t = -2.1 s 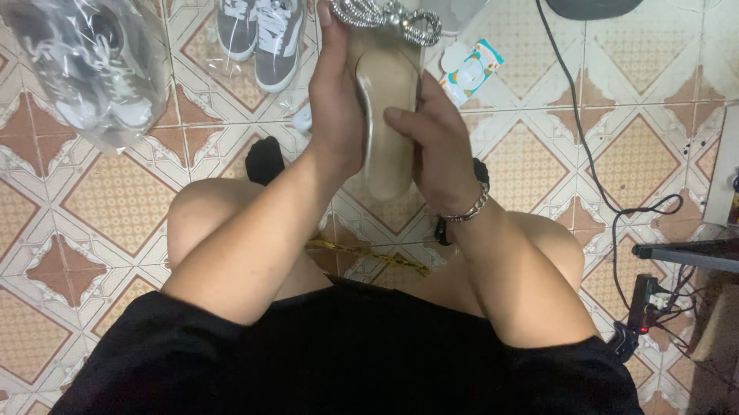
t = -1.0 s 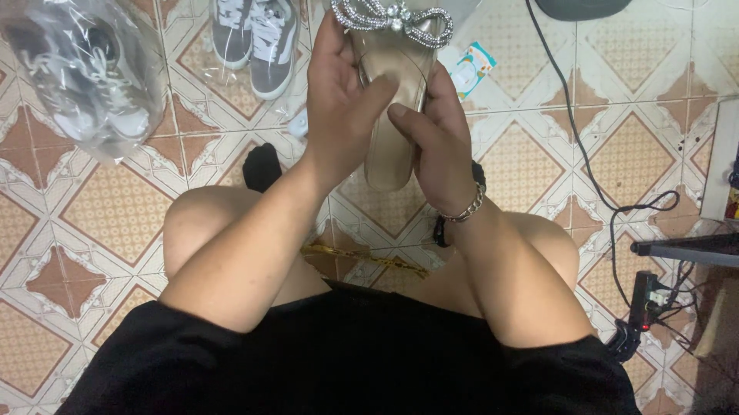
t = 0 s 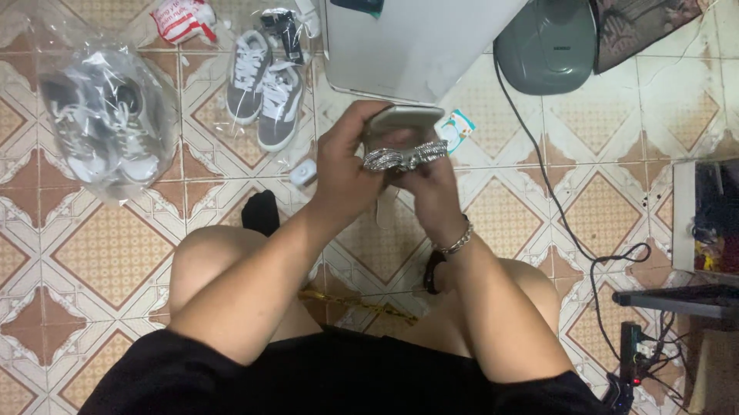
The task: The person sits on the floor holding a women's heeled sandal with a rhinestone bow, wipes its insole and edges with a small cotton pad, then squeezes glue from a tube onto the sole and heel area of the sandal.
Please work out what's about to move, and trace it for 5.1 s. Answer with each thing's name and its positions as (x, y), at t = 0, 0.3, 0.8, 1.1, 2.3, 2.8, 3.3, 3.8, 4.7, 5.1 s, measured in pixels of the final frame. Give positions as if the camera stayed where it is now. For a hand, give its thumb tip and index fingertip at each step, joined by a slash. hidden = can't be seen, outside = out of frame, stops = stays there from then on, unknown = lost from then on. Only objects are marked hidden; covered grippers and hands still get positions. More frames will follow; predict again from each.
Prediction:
heeled sandal with rhinestone bow: (402, 144) (390, 130) (402, 145) (401, 147) (402, 155) (405, 152) (397, 142) (399, 150) (396, 161) (392, 145)
small white cotton pad: hidden (475, 116) (433, 112) (410, 118) (418, 128) (426, 127) (420, 141) (402, 150) (398, 170) (445, 144)
left hand: (402, 140)/(396, 110) (387, 119)/(387, 102) (396, 133)/(400, 115) (394, 133)/(398, 115) (388, 149)/(398, 130) (398, 139)/(389, 133) (393, 140)/(392, 113) (381, 149)/(400, 116) (400, 155)/(414, 132) (393, 144)/(395, 109)
right hand: (406, 170)/(402, 129) (469, 123)/(486, 88) (434, 117)/(438, 104) (416, 120)/(421, 111) (417, 127)/(419, 124) (431, 127)/(438, 124) (425, 141)/(430, 132) (409, 151)/(403, 144) (408, 170)/(401, 164) (446, 147)/(444, 147)

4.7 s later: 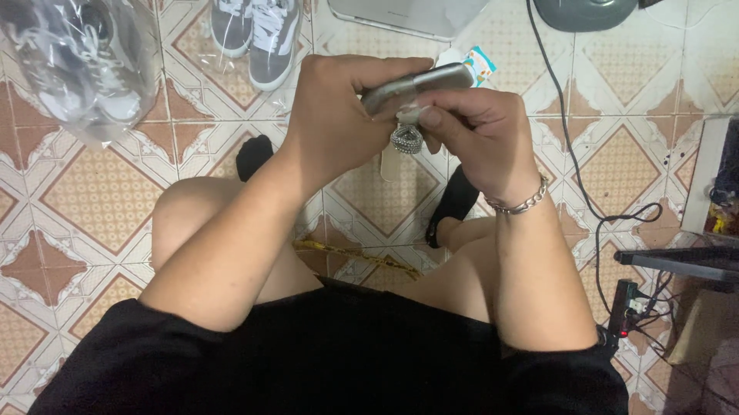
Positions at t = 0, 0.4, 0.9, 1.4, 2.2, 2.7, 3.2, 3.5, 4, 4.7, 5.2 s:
heeled sandal with rhinestone bow: (410, 101) (406, 80) (408, 85) (410, 85) (407, 88) (407, 90) (403, 98) (404, 99) (412, 92) (394, 67) (389, 94)
small white cotton pad: (410, 114) (471, 82) (397, 106) (428, 76) (391, 113) (398, 110) hidden hidden hidden (438, 82) (509, 46)
left hand: (414, 94)/(436, 63) (407, 79)/(413, 31) (392, 85)/(416, 34) (397, 91)/(415, 39) (391, 105)/(416, 46) (388, 103)/(415, 49) (388, 98)/(398, 5) (396, 99)/(394, 9) (385, 101)/(408, 16) (383, 65)/outside (395, 61)/(398, 31)
right hand: (422, 114)/(414, 106) (471, 86)/(469, 86) (417, 97)/(413, 92) (439, 82)/(441, 76) (409, 111)/(410, 104) (419, 112)/(409, 111) (405, 119)/(400, 114) (404, 116)/(402, 112) (405, 114)/(405, 111) (443, 89)/(449, 91) (526, 53)/(516, 46)

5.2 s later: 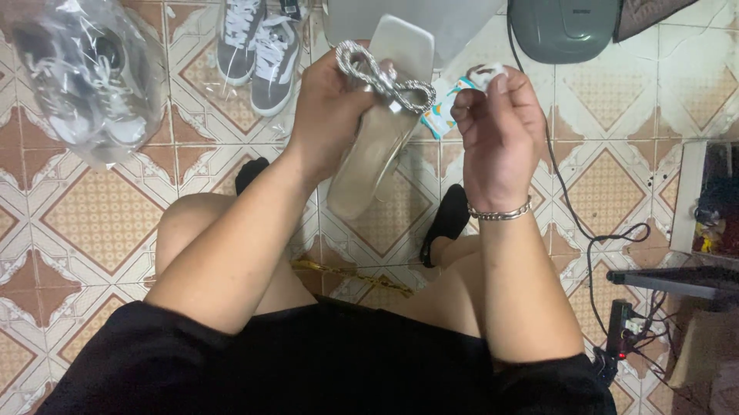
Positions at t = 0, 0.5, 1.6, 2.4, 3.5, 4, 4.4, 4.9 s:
heeled sandal with rhinestone bow: (383, 118) (376, 121) (378, 131) (371, 130) (374, 117) (379, 114) (379, 118) (363, 110)
small white cotton pad: (486, 76) (416, 110) (411, 117) hidden hidden hidden hidden (386, 129)
left hand: (388, 89)/(391, 64) (369, 86)/(382, 69) (383, 90)/(393, 75) (383, 79)/(382, 82) (367, 81)/(355, 74) (380, 96)/(368, 75) (380, 77)/(368, 75) (349, 77)/(347, 62)
right hand: (501, 82)/(492, 77) (421, 118)/(430, 105) (410, 117)/(417, 114) (382, 119)/(391, 115) (381, 109)/(386, 100) (379, 113)/(380, 106) (398, 108)/(394, 105) (395, 136)/(392, 133)

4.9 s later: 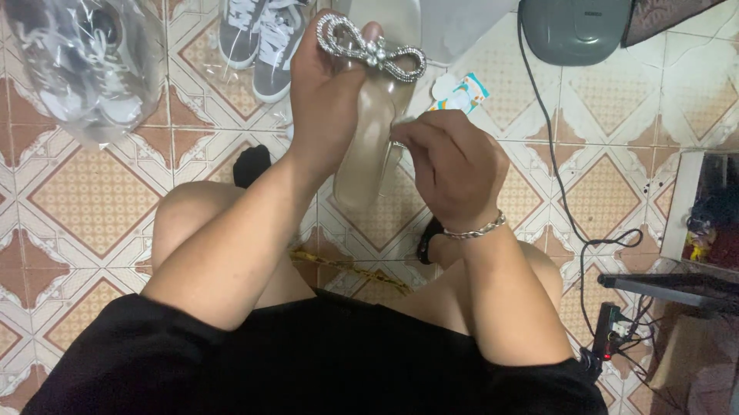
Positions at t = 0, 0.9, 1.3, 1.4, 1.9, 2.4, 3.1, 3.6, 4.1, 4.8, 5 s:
heeled sandal with rhinestone bow: (375, 101) (382, 108) (384, 115) (385, 115) (374, 102) (376, 119) (379, 120) (378, 133) (377, 144) (385, 169) (387, 164)
small white cotton pad: (401, 123) (477, 91) (432, 101) (419, 105) (430, 118) (399, 119) (441, 127) (401, 142) (396, 161) (457, 122) (456, 95)
left hand: (362, 67)/(362, 50) (374, 66)/(390, 40) (377, 72)/(392, 46) (376, 75)/(394, 51) (363, 68)/(374, 55) (377, 79)/(394, 60) (374, 77)/(396, 52) (380, 95)/(401, 66) (375, 106)/(396, 69) (403, 132)/(421, 101) (402, 128)/(424, 105)
right hand: (410, 131)/(408, 128) (492, 98)/(490, 88) (441, 106)/(456, 97) (430, 109)/(436, 106) (428, 125)/(428, 131) (419, 133)/(403, 137) (450, 133)/(452, 138) (425, 145)/(413, 149) (425, 151)/(413, 161) (474, 119)/(476, 131) (471, 97)/(476, 97)

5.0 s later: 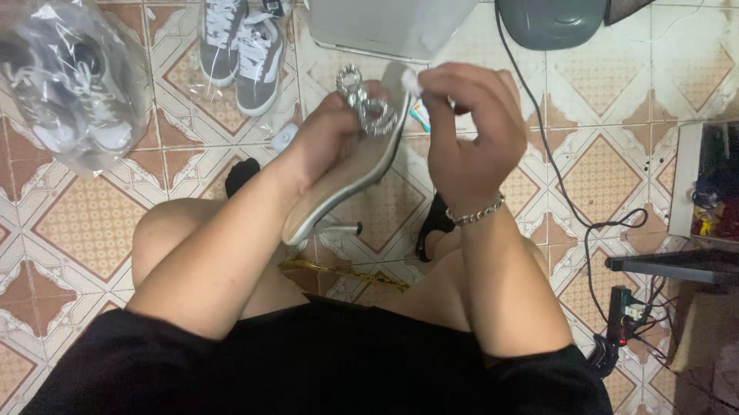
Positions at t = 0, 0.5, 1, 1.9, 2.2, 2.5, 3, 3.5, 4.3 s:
heeled sandal with rhinestone bow: (360, 159) (313, 88) (317, 68) (329, 69) (309, 60) (301, 63) (299, 73) (311, 71) (359, 56)
small white cotton pad: (411, 82) (394, 89) (335, 141) (303, 184) (383, 127) hidden hidden hidden (392, 153)
left hand: (371, 122)/(391, 96) (295, 22)/(327, 43) (290, 11)/(331, 15) (308, 36)/(342, 43) (277, 18)/(310, 18) (256, 9)/(286, 14) (252, 12)/(282, 25) (269, 14)/(306, 25) (356, 87)/(396, 51)
right hand: (428, 83)/(430, 82) (405, 98)/(406, 81) (347, 138)/(347, 130) (319, 164)/(308, 164) (392, 108)/(377, 89) (343, 132)/(329, 112) (336, 139)/(321, 110) (319, 158)/(327, 103) (360, 127)/(382, 84)

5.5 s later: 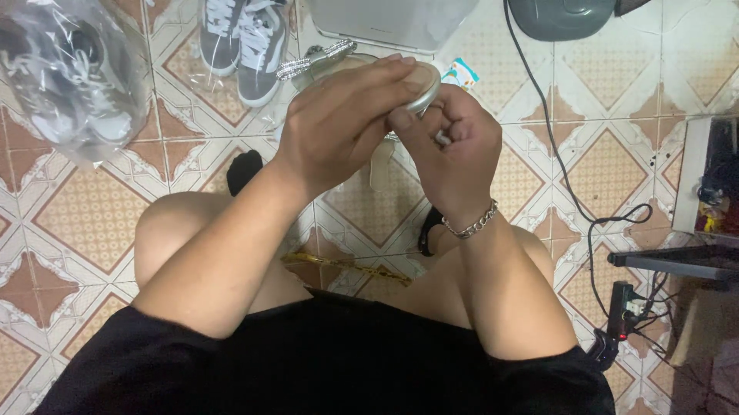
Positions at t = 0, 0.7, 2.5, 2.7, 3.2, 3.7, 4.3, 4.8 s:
heeled sandal with rhinestone bow: (375, 71) (372, 85) hidden outside outside outside outside outside
left hand: (395, 102)/(407, 84) (394, 117)/(389, 72) (437, 135)/(424, 105) (553, 37)/outside outside outside outside outside
right hand: (397, 114)/(409, 106) (391, 120)/(409, 113) (466, 204)/(457, 202) (580, 169)/(563, 175) outside outside outside outside

